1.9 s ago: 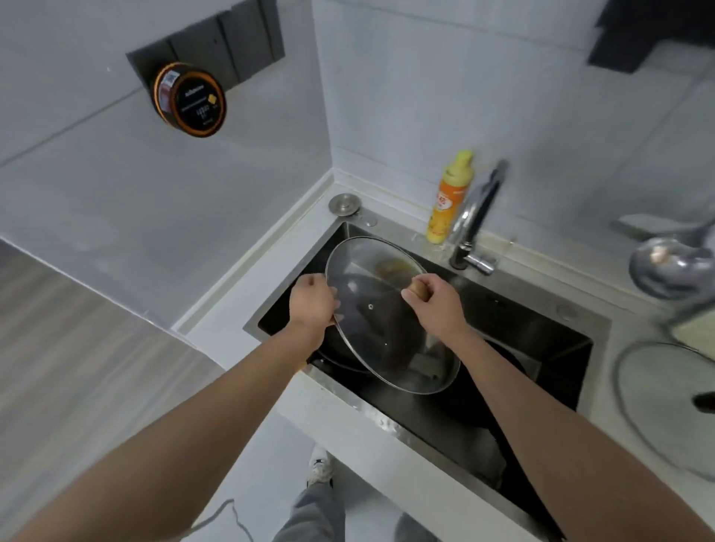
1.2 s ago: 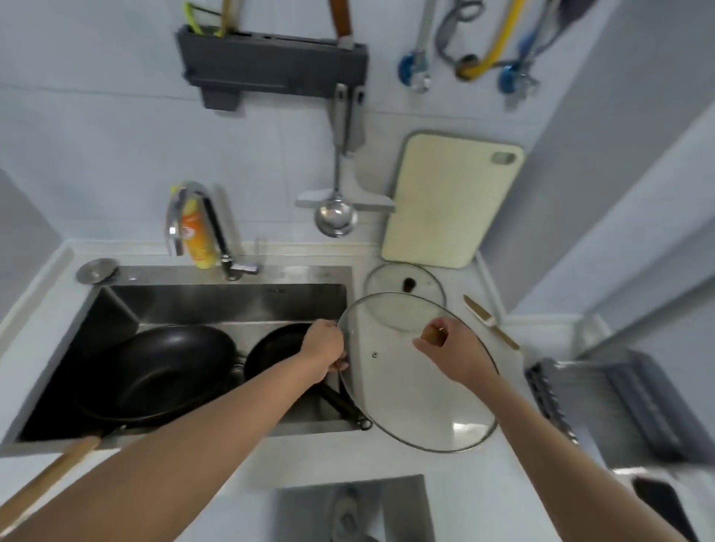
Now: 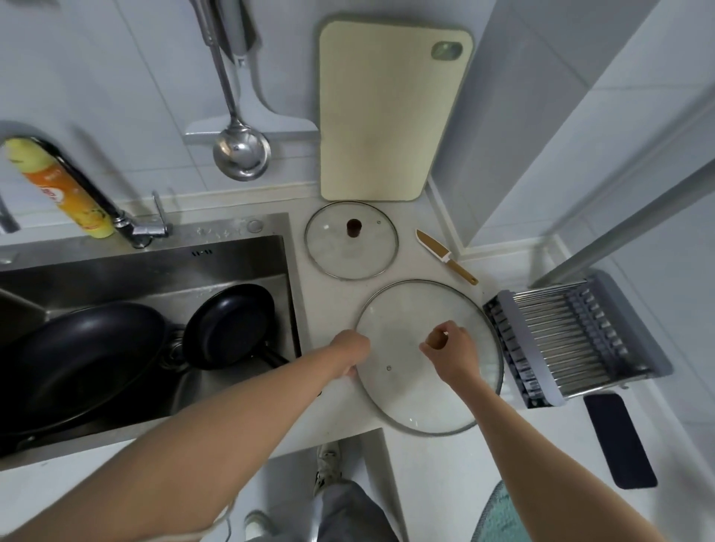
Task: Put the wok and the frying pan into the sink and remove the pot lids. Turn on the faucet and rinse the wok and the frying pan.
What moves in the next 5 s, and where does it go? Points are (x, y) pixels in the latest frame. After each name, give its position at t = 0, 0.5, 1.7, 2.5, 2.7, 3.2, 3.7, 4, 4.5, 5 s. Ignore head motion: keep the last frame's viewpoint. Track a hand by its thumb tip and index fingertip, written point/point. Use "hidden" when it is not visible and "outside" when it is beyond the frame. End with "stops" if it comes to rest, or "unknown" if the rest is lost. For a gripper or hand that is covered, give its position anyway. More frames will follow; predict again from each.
black wok with wooden handle: (78, 363) (78, 363) (98, 326) (95, 327) (95, 329) (77, 358) (97, 362) (99, 348) (67, 368) (61, 350)
left hand: (361, 342)/(360, 341) (190, 356)/(194, 354) (71, 352)/(82, 354) (72, 360)/(75, 359) (83, 362)/(89, 365) (50, 418)/(63, 416) (53, 463)/(45, 464) (51, 441)/(35, 444) (26, 534)/outside outside
right hand: (423, 347)/(435, 338) (226, 353)/(240, 340) (137, 216)/(174, 208) (151, 254)/(158, 267) (117, 316)/(121, 331) (21, 420)/(21, 434) outside/(36, 457) (16, 422)/(33, 439) outside outside

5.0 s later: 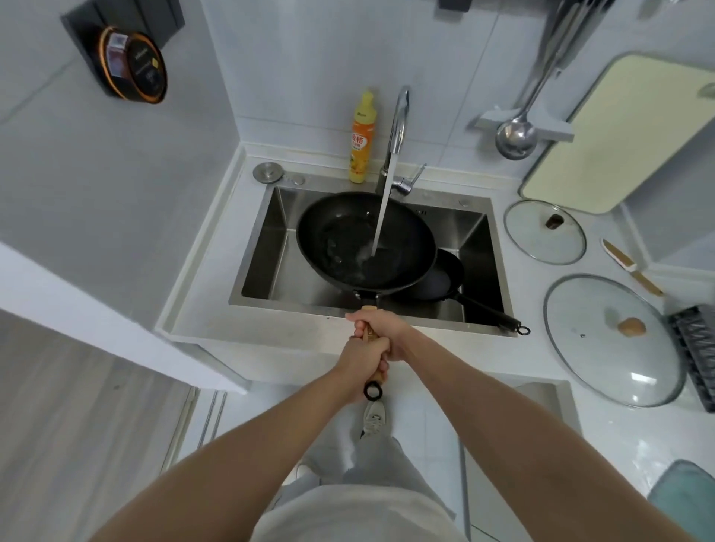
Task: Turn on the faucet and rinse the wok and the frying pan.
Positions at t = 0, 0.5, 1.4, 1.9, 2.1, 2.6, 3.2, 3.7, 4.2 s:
black wok with wooden handle: (366, 242) (367, 246) (368, 243) (366, 226) (358, 231) (364, 239) (358, 253) (366, 230) (372, 252)
left hand: (384, 349)/(384, 353) (384, 333)/(378, 333) (392, 306)/(388, 303) (389, 334)/(392, 338) (387, 304)/(383, 299) (400, 335)/(395, 334) (392, 287)/(389, 281) (400, 345)/(406, 352) (407, 281)/(404, 273)
right hand: (346, 319)/(360, 326) (352, 313)/(358, 318) (356, 294)/(370, 299) (354, 297)/(369, 308) (350, 278)/(363, 289) (359, 301)/(371, 316) (369, 332)/(361, 330) (361, 309)/(379, 320) (399, 324)/(390, 330)

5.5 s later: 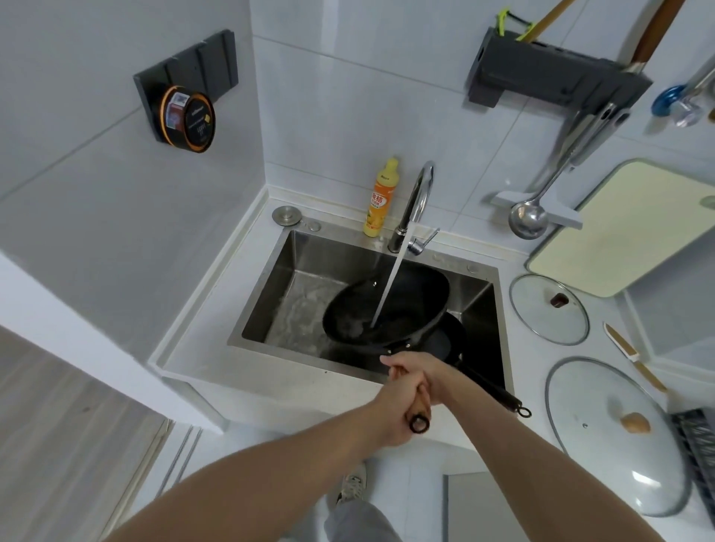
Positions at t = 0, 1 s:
black wok with wooden handle: (387, 305) (393, 289)

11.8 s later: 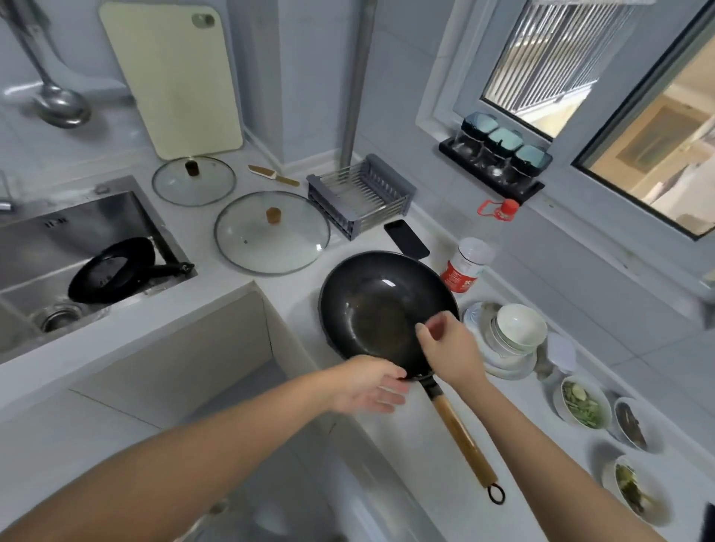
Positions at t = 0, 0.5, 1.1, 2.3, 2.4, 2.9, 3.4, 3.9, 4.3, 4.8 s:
small black frying pan: (113, 270) (113, 270) (107, 260) outside outside outside outside outside outside outside
left hand: (402, 374)/(406, 377) (156, 259)/(164, 259) (105, 268)/(105, 264) (24, 262)/(35, 261) (19, 257)/(24, 255) (35, 255)/(45, 263) (35, 249)/(41, 264) (67, 260)/(69, 264) (31, 253)/(33, 250) (49, 255)/(43, 256)
right hand: (420, 322)/(428, 330) (172, 243)/(181, 246) (143, 273)/(148, 279) (22, 268)/(25, 269) (18, 265)/(21, 265) (34, 265)/(41, 258) (35, 261)/(38, 264) (56, 251)/(84, 254) (22, 254)/(36, 251) (45, 261)/(65, 264)

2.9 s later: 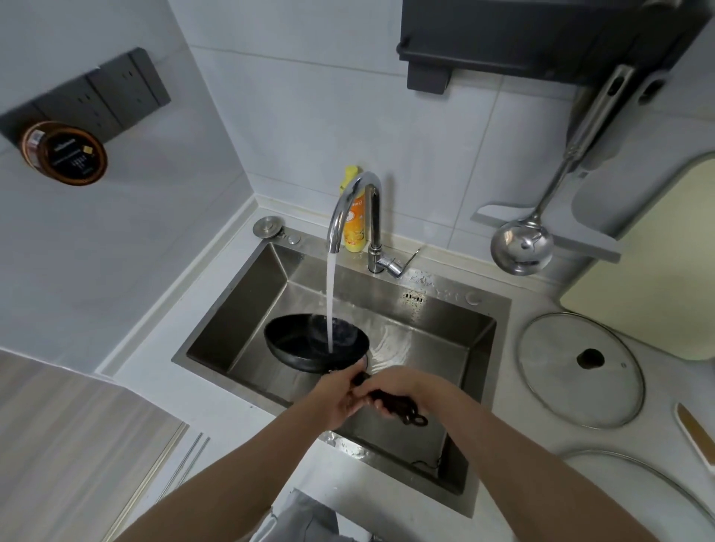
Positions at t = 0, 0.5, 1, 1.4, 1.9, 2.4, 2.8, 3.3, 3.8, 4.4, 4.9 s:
small black frying pan: (316, 342) (327, 329) (329, 344) (327, 325) (316, 308) (334, 352) (314, 323) (318, 333) (320, 338) (322, 332) (330, 327)
left hand: (368, 365)/(368, 373) (374, 357)/(365, 373) (384, 382)/(382, 389) (368, 360)/(371, 365) (376, 373)/(373, 364) (376, 370)/(381, 372) (373, 374)/(376, 372) (363, 363)/(367, 365) (375, 368)/(378, 370) (368, 382)/(361, 381) (372, 364)/(375, 366)
right hand: (356, 395)/(365, 396) (358, 400)/(358, 400) (380, 393)/(395, 421) (357, 383)/(366, 395) (366, 397)/(376, 404) (370, 386)/(379, 397) (367, 396)/(375, 400) (368, 391)/(357, 384) (374, 402)/(377, 396) (355, 410)/(366, 424) (364, 386)/(380, 399)

